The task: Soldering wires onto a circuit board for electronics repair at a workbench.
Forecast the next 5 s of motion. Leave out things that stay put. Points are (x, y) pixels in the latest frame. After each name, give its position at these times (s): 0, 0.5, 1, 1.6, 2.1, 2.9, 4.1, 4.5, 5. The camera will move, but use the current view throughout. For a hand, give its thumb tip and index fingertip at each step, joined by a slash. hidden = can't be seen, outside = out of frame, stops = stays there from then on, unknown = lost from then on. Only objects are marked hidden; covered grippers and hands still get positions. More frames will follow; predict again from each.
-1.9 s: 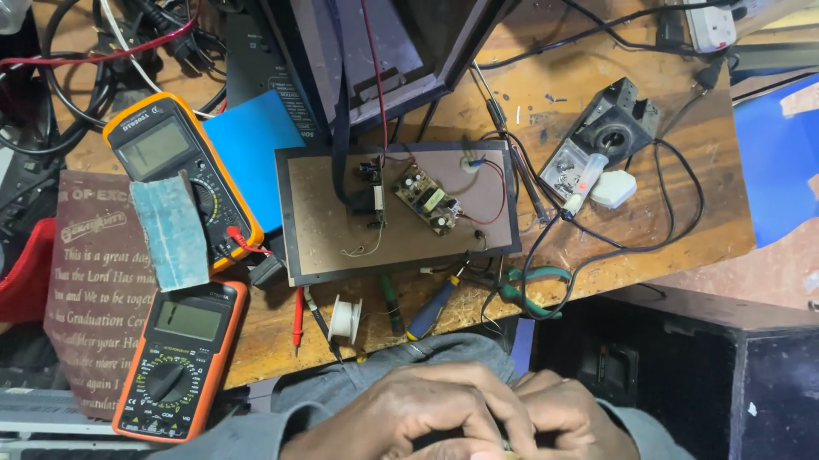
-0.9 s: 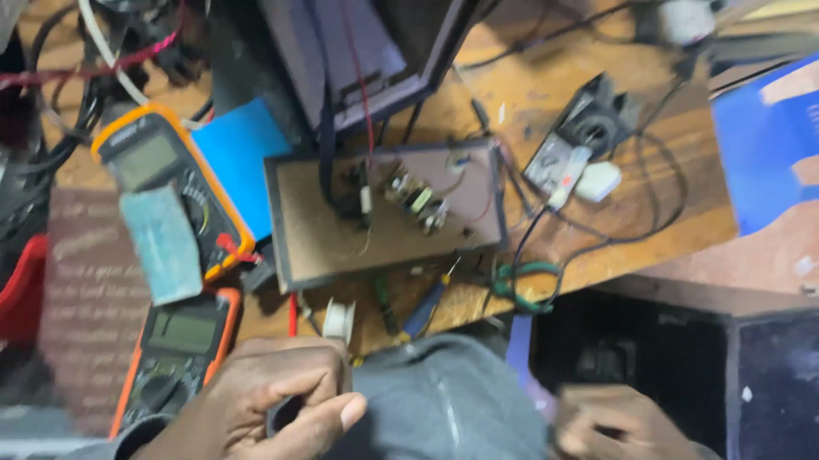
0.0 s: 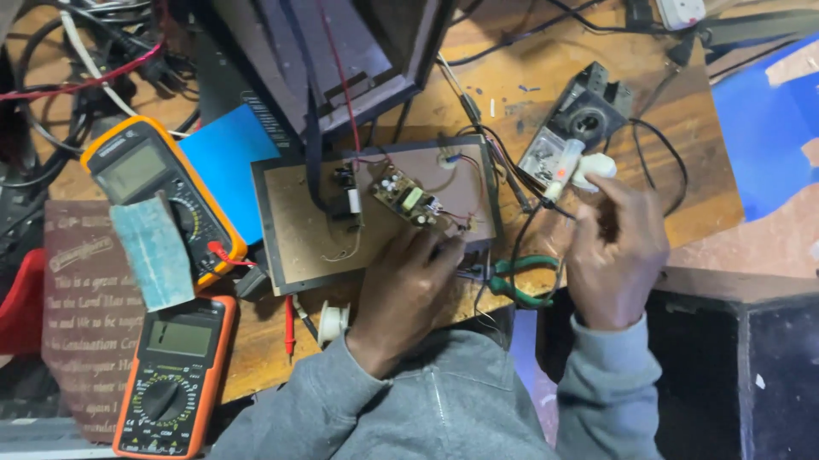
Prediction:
soldering iron with clear and white handle: (569, 157) (573, 151) (591, 265) (563, 295) (549, 294) (542, 300) (564, 294) (554, 291) (551, 286)
left hand: (454, 265)/(463, 243) (463, 243)/(454, 242) (464, 239)/(452, 243) (468, 231)/(462, 228) (457, 238)/(465, 226) (444, 246)/(469, 230) (440, 242)/(455, 222) (445, 238)/(452, 226) (442, 252)/(455, 227)
right hand: (589, 202)/(589, 173) (549, 175)/(552, 157) (593, 264)/(602, 271) (549, 299)/(561, 287) (532, 300)/(543, 286) (524, 308)/(533, 294) (545, 302)/(547, 289) (530, 300)/(536, 284) (533, 296)/(538, 280)

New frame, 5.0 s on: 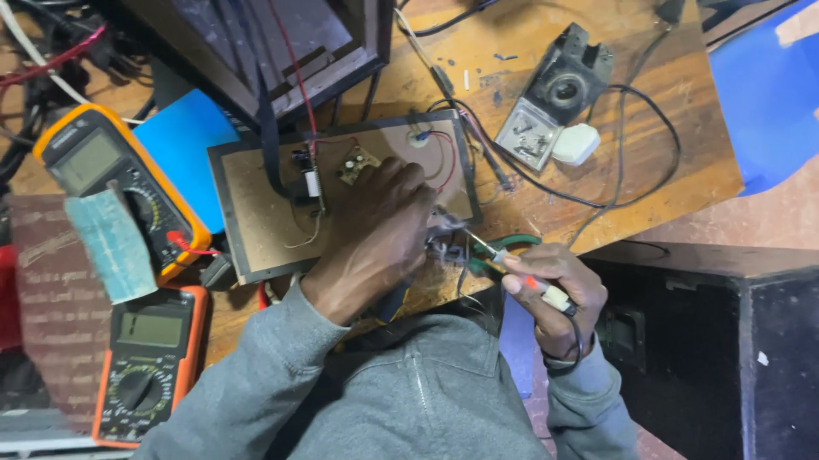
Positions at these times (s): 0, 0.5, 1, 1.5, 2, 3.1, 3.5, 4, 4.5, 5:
soldering iron with clear and white handle: (514, 267) (519, 271) (513, 275) (510, 282) (505, 282) (509, 283) (511, 277) (509, 275) (509, 275) (497, 284)
left hand: (412, 235)/(424, 209) (421, 212)/(423, 210) (418, 216)/(421, 215) (418, 217)/(416, 218) (424, 213)/(421, 216) (414, 215)/(426, 205) (420, 217)/(421, 214) (417, 228)/(419, 210) stops
right hand: (504, 279)/(510, 261) (507, 281)/(514, 265) (503, 285)/(509, 268) (496, 292)/(504, 276) (488, 291)/(497, 278) (500, 295)/(501, 282) (505, 291)/(504, 273) (499, 287)/(503, 271) (497, 286)/(505, 271) (485, 293)/(493, 278)

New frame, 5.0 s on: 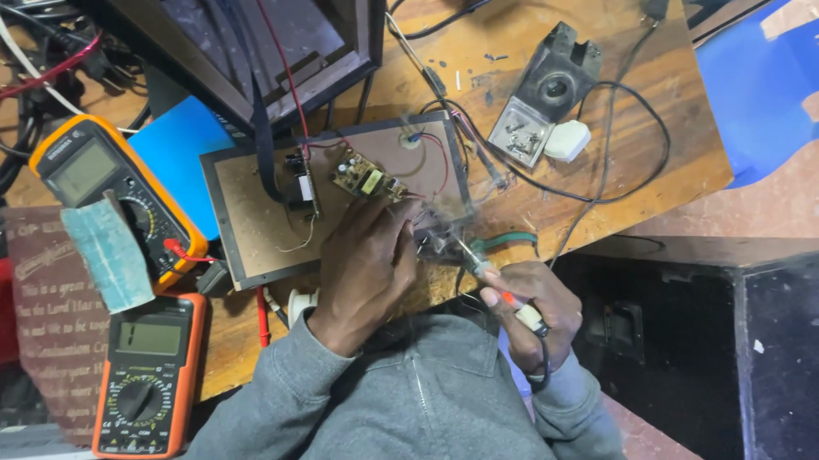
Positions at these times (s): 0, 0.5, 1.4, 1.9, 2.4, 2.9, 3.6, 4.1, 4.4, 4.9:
soldering iron with clear and white handle: (493, 280) (493, 282) (478, 292) (544, 307) (532, 273) (584, 276) (527, 282) (483, 319) (494, 312) (537, 270)
blue-backed piece of sandpaper: (109, 254) (109, 254) (109, 254) (109, 254) (71, 277) (322, 287) (294, 295) (377, 298) (389, 268) (314, 271)
left hand: (410, 224)/(423, 202) (403, 226)/(418, 206) (401, 228)/(422, 200) (103, 279)/(103, 261) (56, 324)/(44, 363) (274, 328)/(249, 342) (276, 348)/(271, 245) (348, 343)/(310, 359) (370, 336)/(376, 349) (281, 334)/(247, 346)
right hand: (481, 289)/(489, 273) (487, 292)/(489, 280) (473, 300)/(477, 290) (552, 339)/(558, 303) (559, 278)/(550, 259) (591, 290)/(597, 255) (534, 285)/(534, 265) (492, 341)/(493, 320) (533, 312)/(521, 303) (535, 299)/(538, 282)

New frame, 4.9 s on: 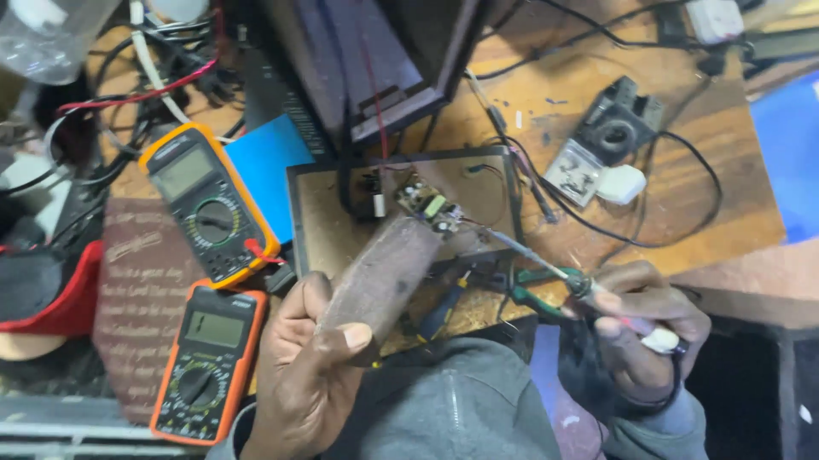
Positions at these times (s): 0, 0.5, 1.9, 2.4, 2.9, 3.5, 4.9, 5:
soldering iron with clear and white handle: (599, 300) (696, 223) (608, 147) stops
blue-backed piece of sandpaper: (381, 279) (178, 230) (154, 161) stops
left hand: (363, 331)/(326, 338) (171, 269)/(150, 253) (471, 251)/(472, 237) (488, 225)/(482, 227) (486, 241)/(478, 232) (490, 226)/(483, 227) (488, 227)/(489, 219) (487, 228)/(489, 221)
right hand: (591, 329)/(595, 313) (696, 212)/(708, 211) (490, 243)/(486, 244) (498, 250)/(500, 254) (518, 254)/(523, 252) (504, 240)/(509, 248) (503, 214)/(504, 205) (498, 215)/(494, 208)

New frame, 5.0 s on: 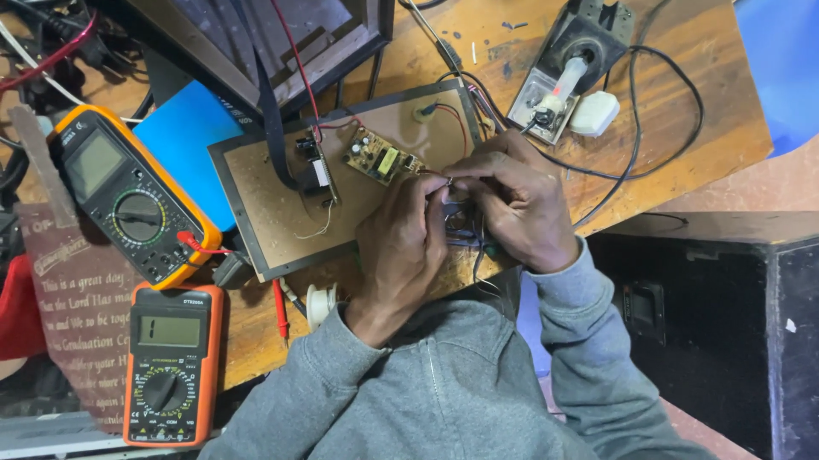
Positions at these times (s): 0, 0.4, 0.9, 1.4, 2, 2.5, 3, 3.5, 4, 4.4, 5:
small white connector with short wires: hidden hidden hidden hidden hidden (456, 197) (455, 196) hidden hidden hidden (444, 210)
left hand: (443, 191)/(445, 183) (443, 193)/(445, 185) (447, 198)/(445, 193) (444, 197)/(443, 189) (447, 197)/(460, 178) (447, 181)/(426, 189) (450, 173)/(429, 171) (405, 238)/(399, 207) (388, 237)/(397, 202) (381, 237)/(395, 201) (414, 225)/(415, 196)
right hand: (453, 174)/(446, 167) (464, 178)/(454, 182) (467, 169)/(470, 176) (457, 184)/(456, 192) (455, 208)/(462, 202) (468, 199)/(472, 199) (465, 201)/(473, 199) (436, 243)/(421, 233) (432, 231)/(422, 230) (427, 234)/(416, 240) (468, 208)/(453, 197)

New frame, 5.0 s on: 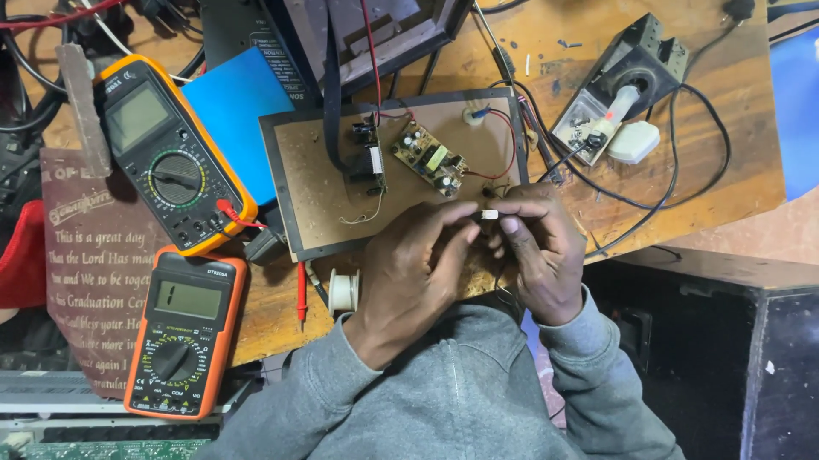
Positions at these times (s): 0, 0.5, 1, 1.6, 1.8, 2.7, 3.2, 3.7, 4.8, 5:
small white connector with short wires: (489, 215) (478, 196) hidden hidden hidden hidden hidden (477, 182) hidden hidden
left hand: (472, 226)/(478, 198) (460, 220)/(464, 200) (453, 230)/(460, 222) (455, 232)/(461, 224) (454, 231)/(462, 223) (462, 230)/(467, 224) (443, 233)/(450, 224) outside (498, 196)/(498, 195) (501, 186)/(507, 181)
right hand: (514, 217)/(500, 204) (486, 204)/(485, 195) (477, 183)/(472, 176) (469, 187)/(458, 183) (475, 186)/(460, 185) (469, 178)/(471, 182) (482, 210)/(467, 187) (446, 270)/(444, 263) (524, 206)/(531, 204) (524, 209)/(530, 206)

